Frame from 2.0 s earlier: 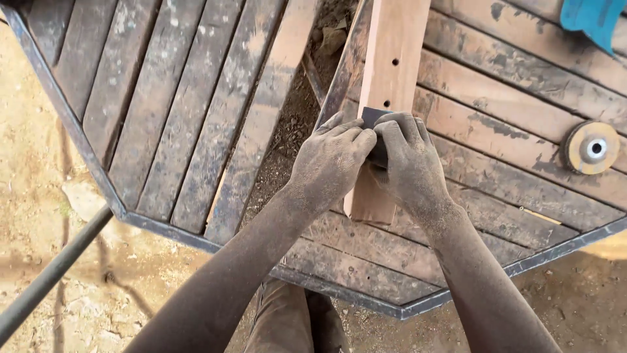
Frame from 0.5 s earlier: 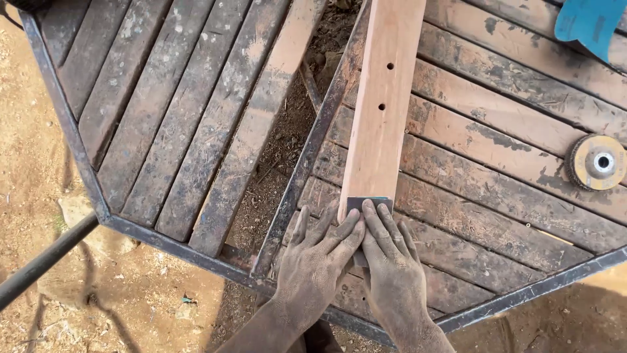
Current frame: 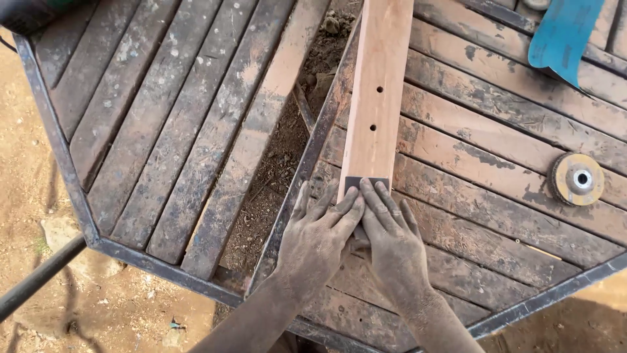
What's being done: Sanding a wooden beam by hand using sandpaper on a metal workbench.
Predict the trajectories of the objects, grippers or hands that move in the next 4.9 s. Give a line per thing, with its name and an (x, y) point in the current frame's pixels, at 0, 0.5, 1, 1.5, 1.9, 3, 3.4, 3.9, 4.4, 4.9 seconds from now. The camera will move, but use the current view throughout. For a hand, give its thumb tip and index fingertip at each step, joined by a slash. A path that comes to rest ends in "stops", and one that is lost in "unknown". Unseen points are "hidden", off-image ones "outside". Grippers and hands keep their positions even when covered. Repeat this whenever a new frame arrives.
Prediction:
small dark sandpaper piece: (366, 191) (375, 143) (374, 187) outside outside (388, 61) outside (385, 93) (367, 222) (392, 92)
left hand: (361, 240)/(362, 201) (376, 185)/(367, 144) (377, 245)/(367, 201) outside outside (381, 108)/(380, 66) outside (378, 134)/(375, 100) (362, 282)/(361, 241) (391, 134)/(388, 93)
right hand: (356, 239)/(358, 197) (357, 183)/(356, 139) (373, 233)/(366, 197) outside outside (381, 117)/(377, 72) outside (375, 142)/(373, 103) (361, 263)/(356, 226) (384, 145)/(380, 103)

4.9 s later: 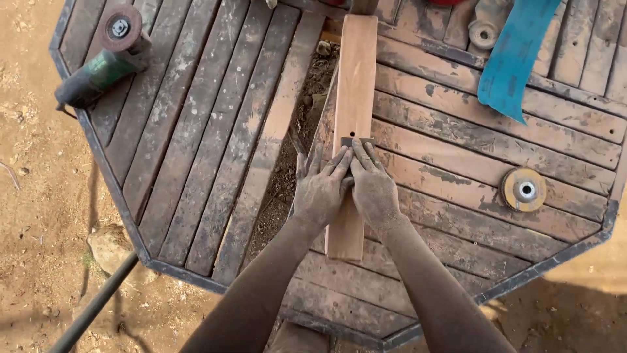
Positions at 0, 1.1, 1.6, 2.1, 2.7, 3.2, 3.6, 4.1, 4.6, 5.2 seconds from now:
small dark sandpaper piece: (357, 146) (360, 229) (367, 133) (374, 57) (350, 243) (348, 129) (353, 27) (361, 173) (344, 291) (366, 184)
left hand: (354, 181)/(351, 151) (353, 270)/(354, 240) (358, 165)/(360, 139) (363, 84)/(367, 61) (345, 288)/(342, 260) (344, 162)/(340, 136) (354, 45)/(351, 27) (357, 207)/(355, 182) (346, 326)/(348, 298) (306, 154)/(299, 165)
right hand: (357, 182)/(350, 151) (355, 266)/(352, 236) (366, 167)/(360, 142) (369, 85)/(368, 66) (346, 277)/(344, 251) (347, 161)/(341, 136) (361, 52)/(351, 29) (365, 204)/(354, 177) (348, 323)/(341, 293) (331, 209)/(350, 188)

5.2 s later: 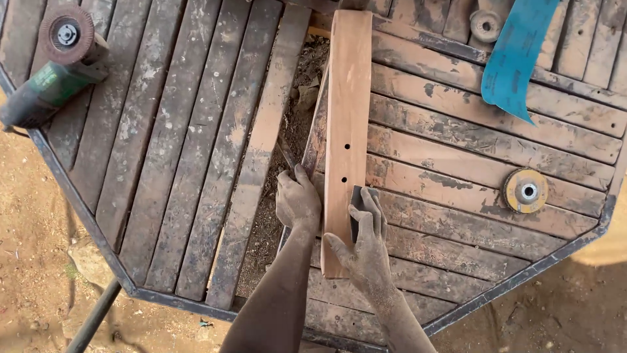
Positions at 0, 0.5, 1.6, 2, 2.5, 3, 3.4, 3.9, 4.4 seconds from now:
small dark sandpaper piece: (364, 204) (369, 195) (381, 97) (379, 88) (376, 116) (380, 91) (376, 117) (373, 107) (375, 111)
right hand: (328, 234)/(347, 208) (351, 210)/(357, 189) (365, 118)/(370, 91) (361, 111)/(369, 85) (359, 138)/(364, 111) (366, 113)/(371, 88) (359, 143)/(359, 115) (362, 136)/(355, 107) (370, 145)/(359, 115)

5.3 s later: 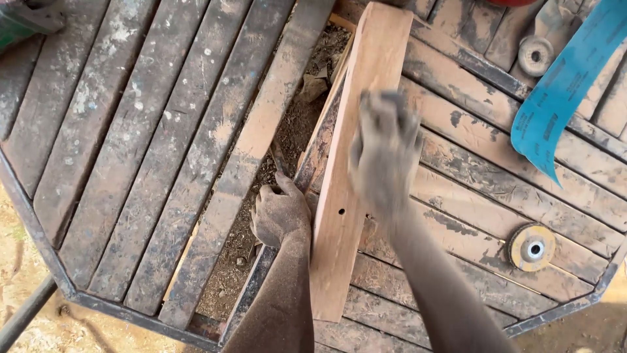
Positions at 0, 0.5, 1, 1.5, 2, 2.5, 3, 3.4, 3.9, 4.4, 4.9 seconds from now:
small dark sandpaper piece: (385, 104) (393, 8) (351, 196) (325, 301) (321, 291) (314, 323) (335, 273) (355, 291) (358, 231) (347, 220) (381, 22)
left hand: (275, 174)/(271, 188) (277, 173)/(274, 188) (275, 179)/(275, 195) (275, 243)/(263, 249) (275, 239)/(264, 243) (278, 240)/(263, 245) (276, 240)/(262, 245) (280, 241)/(265, 246) (281, 240)/(265, 247) (274, 239)/(265, 251) (278, 237)/(267, 242)
right hand: (359, 131)/(363, 92) (366, 35)/(366, 8) (330, 219)/(323, 196) (303, 323)/(306, 300) (298, 314)/(298, 293) (300, 350)/(294, 328) (317, 288)/(316, 269) (352, 306)/(350, 288) (333, 250)/(341, 230) (325, 241)/(334, 217) (352, 41)/(366, 12)

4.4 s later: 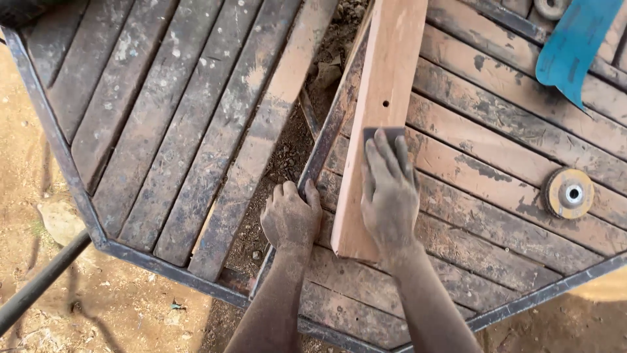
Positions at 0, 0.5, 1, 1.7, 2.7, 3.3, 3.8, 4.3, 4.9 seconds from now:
wooden beam with two holes: (383, 112) (383, 112) (383, 112) (376, 127) (375, 175) stops
small dark sandpaper piece: (385, 141) outside outside (388, 51) (376, 214) (363, 290) (357, 296) (363, 283) (377, 269)
left hand: (307, 181)/(296, 198) (309, 183)/(297, 191) (311, 191)/(298, 198) (375, 161)/(352, 133) (344, 178)/(350, 156) (336, 205)/(341, 183) (340, 207)/(343, 185) stops
right hand: (363, 167)/(371, 141) outside outside (363, 84)/(371, 52) (356, 246)/(361, 215) (344, 321)/(347, 292) (339, 323)/(342, 297) (343, 313)/(350, 282) (353, 295)/(362, 269)

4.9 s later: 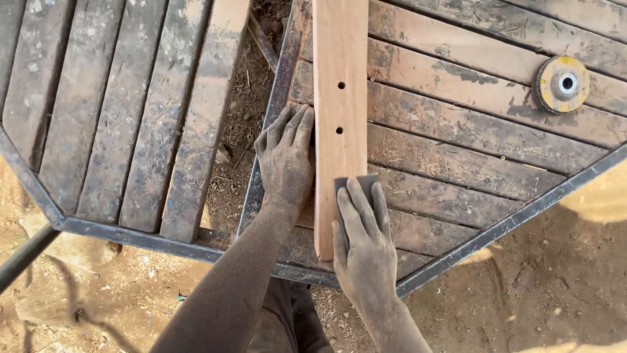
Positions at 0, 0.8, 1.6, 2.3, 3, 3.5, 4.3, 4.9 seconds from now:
wooden beam with two holes: (341, 98) (344, 106) (349, 114) (345, 114) (352, 111) stops
small dark sandpaper piece: (357, 189) (359, 16) outside (364, 148) outside (351, 16) (354, 6) (355, 13)
left hand: (306, 139)/(311, 113) (302, 89)/(289, 66) (297, 75)/(288, 56) (300, 79)/(288, 60) (302, 87)/(286, 60) stops
right hand: (335, 222)/(340, 192) (342, 49)/(345, 17) outside (350, 181)/(350, 146) (332, 40)/outside (357, 63)/(335, 22) (360, 61)/(332, 10) (364, 74)/(333, 14)

